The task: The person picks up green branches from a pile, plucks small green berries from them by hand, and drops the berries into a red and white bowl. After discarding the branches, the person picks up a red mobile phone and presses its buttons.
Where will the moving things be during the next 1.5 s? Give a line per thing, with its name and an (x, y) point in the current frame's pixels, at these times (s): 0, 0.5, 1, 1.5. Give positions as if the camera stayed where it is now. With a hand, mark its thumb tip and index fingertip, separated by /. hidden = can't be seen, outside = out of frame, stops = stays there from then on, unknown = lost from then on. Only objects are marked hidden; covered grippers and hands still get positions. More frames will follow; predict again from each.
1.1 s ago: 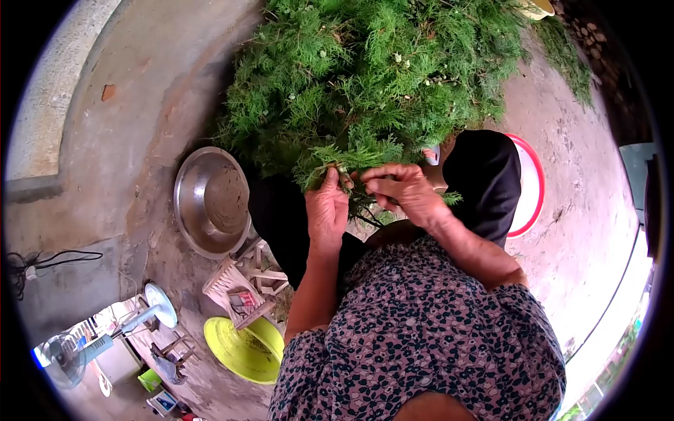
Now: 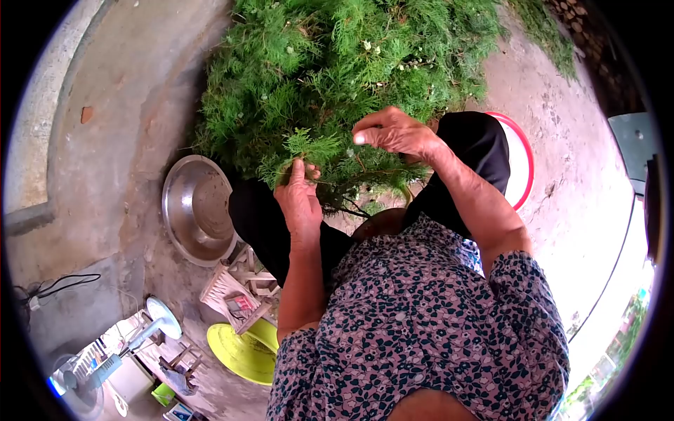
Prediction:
green cypress branch: (329, 160) (329, 161) (314, 163) (307, 166)
left hand: (297, 160)/(300, 161) (307, 176)/(291, 171) (341, 176)/(336, 165) (338, 177)/(335, 167)
right hand: (354, 140)/(354, 135) (363, 160)/(374, 160) (346, 176)/(340, 167) (338, 183)/(340, 167)

